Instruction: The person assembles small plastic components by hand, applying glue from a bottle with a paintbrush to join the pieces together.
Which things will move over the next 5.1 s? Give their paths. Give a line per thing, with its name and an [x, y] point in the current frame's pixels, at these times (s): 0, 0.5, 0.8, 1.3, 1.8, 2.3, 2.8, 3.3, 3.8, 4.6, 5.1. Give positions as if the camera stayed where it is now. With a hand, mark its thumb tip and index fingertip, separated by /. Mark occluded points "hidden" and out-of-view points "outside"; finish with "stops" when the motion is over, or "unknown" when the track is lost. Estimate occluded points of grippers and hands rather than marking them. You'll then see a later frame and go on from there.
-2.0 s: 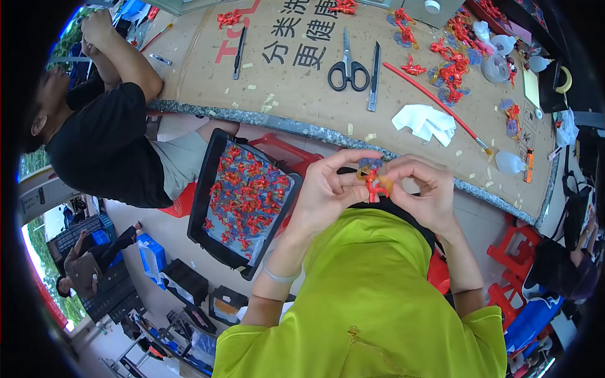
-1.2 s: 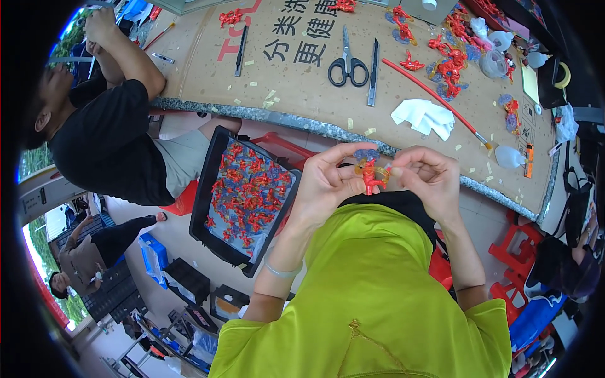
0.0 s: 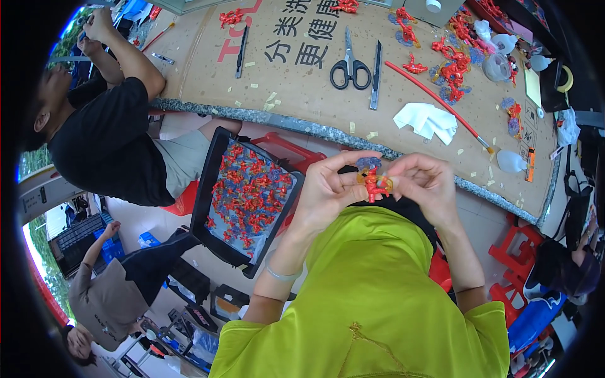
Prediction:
red figurine with amber ribbon and blue base: [372, 180] [369, 179] [367, 182] [353, 167] [361, 154] [372, 160] [378, 156] [381, 155] [386, 157] [373, 174] [382, 180]
long red paintbrush: [443, 103] [443, 103] [443, 103] [443, 103] [443, 103] [461, 91] [466, 219] [486, 198] [482, 217] [428, 89] [431, 92]
small red cone cap: hidden hidden hidden [392, 146] [398, 90] stops
left hand: [374, 189]/[375, 153] [369, 187]/[370, 151] [367, 193]/[371, 157] [356, 187]/[359, 143] [352, 162]/[364, 137] [348, 149]/[384, 157] [363, 153]/[389, 151] [362, 146]/[392, 150] [366, 148]/[396, 154] [361, 157]/[383, 171] [375, 165]/[388, 181]
right hand: [398, 180]/[392, 171] [395, 183]/[389, 175] [397, 181]/[391, 173] [407, 146]/[402, 142] [470, 123]/[472, 114] [496, 136]/[493, 131] [414, 183]/[421, 176] [429, 179]/[435, 168] [420, 183]/[429, 172] [454, 132]/[454, 116] [398, 170]/[393, 168]

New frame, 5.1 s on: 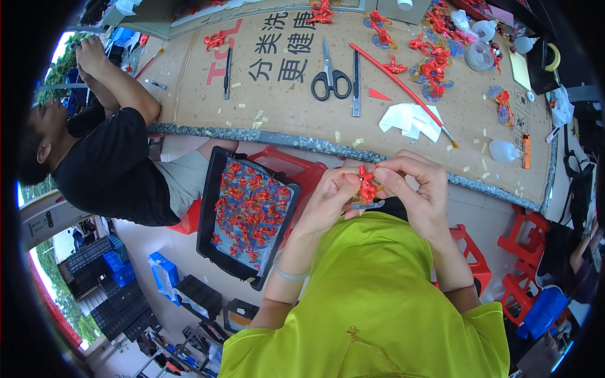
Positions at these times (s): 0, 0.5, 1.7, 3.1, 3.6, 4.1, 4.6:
red figurine with amber ribbon and blue base: [367, 186] [367, 170] [364, 167] [359, 173] [362, 177] [359, 174] [351, 169]
left hand: [357, 172]/[374, 186] [364, 172]/[370, 158] [362, 171]/[363, 164] [356, 181]/[350, 165] [362, 182]/[362, 164] [360, 183]/[357, 160] [357, 181]/[347, 154]
right hand: [380, 175]/[376, 173] [385, 170]/[383, 162] [385, 163]/[380, 161] [374, 164]/[372, 162] [376, 165]/[374, 162] [381, 155]/[375, 153] [435, 117]/[437, 108]

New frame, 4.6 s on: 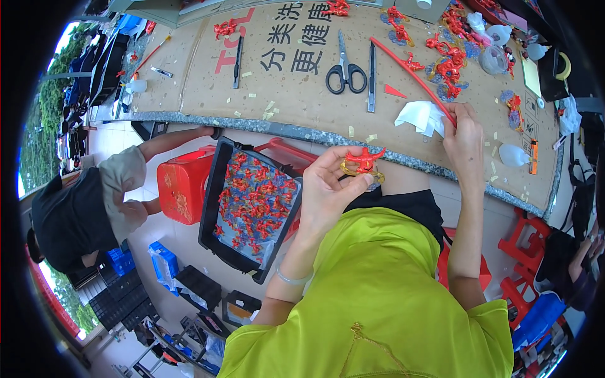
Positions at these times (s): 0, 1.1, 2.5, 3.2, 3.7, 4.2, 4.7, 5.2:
red figurine with amber ribbon and blue base: [365, 165] [360, 167] [368, 160] [368, 154] [372, 179] [380, 176] [377, 171] [381, 182]
long red paintbrush: [423, 86] [485, 174] [409, 77] [418, 87] stops
left hand: [371, 178]/[362, 149] [364, 182]/[358, 151] [374, 176]/[366, 140] [375, 168]/[351, 126] [385, 188]/[376, 141] [379, 186]/[379, 152] [379, 183]/[374, 147] [384, 192]/[388, 158]
right hand: [448, 118]/[451, 108] [408, 175]/[410, 171] [426, 136]/[419, 124] [393, 162]/[391, 153] [391, 176]/[391, 164] [392, 169]/[393, 171] [395, 173]/[396, 166] [408, 195]/[408, 186]

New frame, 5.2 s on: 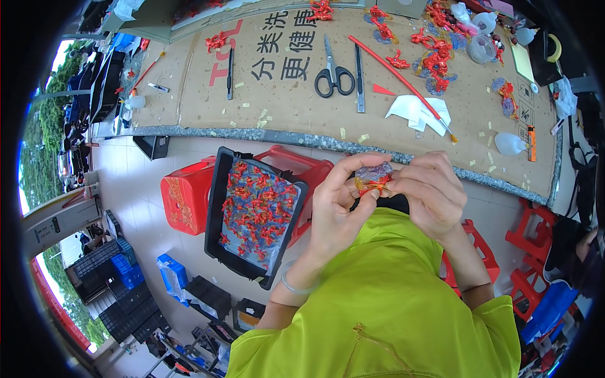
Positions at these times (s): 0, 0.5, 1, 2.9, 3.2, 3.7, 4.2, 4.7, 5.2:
red figurine with amber ribbon and blue base: [372, 180] [375, 179] [373, 178] [367, 175] [364, 169] [358, 172] [359, 167] [353, 164] [369, 170]
left hand: [376, 190]/[377, 155] [376, 190]/[375, 152] [371, 186]/[372, 153] [372, 186]/[366, 164] [366, 181]/[358, 157] [362, 181]/[355, 160] [357, 179]/[356, 159] [357, 174]/[358, 156] [367, 175]/[373, 165]
right hand: [401, 192]/[398, 182] [389, 181]/[394, 175] [385, 169]/[382, 180] [383, 178]/[377, 164] [378, 163]/[377, 160] [377, 172]/[368, 159] [371, 164]/[369, 158] [371, 175]/[373, 160] [404, 180]/[406, 172]

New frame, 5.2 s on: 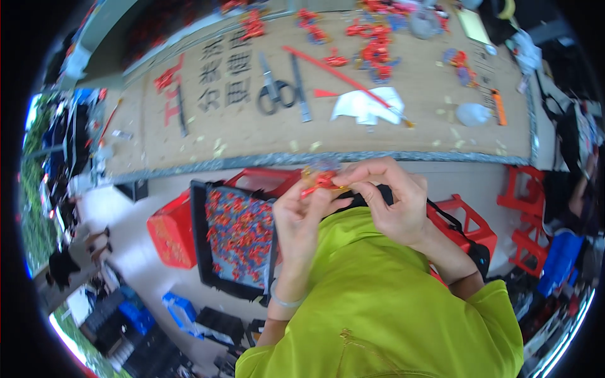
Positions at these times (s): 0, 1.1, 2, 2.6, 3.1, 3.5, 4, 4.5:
red figurine with amber ribbon and blue base: [322, 179] [354, 159] [346, 163] [335, 161] [336, 158] [345, 162] [340, 165] [337, 163]
white plastic glue bottle: [473, 114] [442, 169] [421, 183] [475, 108] [459, 104] stops
left hand: [321, 184]/[328, 172] [355, 168]/[361, 149] [350, 174]/[352, 155] [332, 171]/[344, 151] [334, 166]/[340, 147] [348, 174]/[347, 164] [340, 171]/[337, 168] [337, 171]/[335, 166]
right hand: [361, 180]/[359, 173] [446, 175]/[440, 156] [410, 190]/[425, 164] [476, 121]/[468, 98] [472, 131]/[491, 119] [368, 171]/[368, 165] [361, 168]/[362, 158] [357, 168]/[357, 158]

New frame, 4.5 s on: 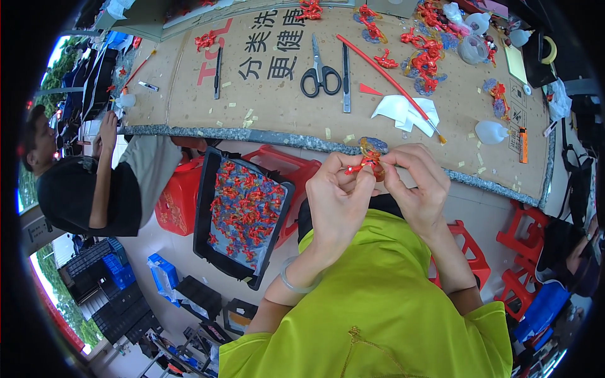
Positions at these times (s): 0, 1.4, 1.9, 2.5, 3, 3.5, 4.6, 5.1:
left hand: [369, 167]/[367, 162] [356, 169]/[351, 150] [360, 171]/[358, 151] [361, 167]/[357, 149] [359, 166]/[356, 149] [359, 166]/[357, 151] stops
right hand: [388, 169]/[391, 159] [376, 177]/[376, 156] [380, 175]/[379, 162] [382, 167]/[378, 155] [379, 162]/[374, 153] [377, 162]/[369, 154] [377, 159]/[369, 159] [376, 159]/[370, 160]

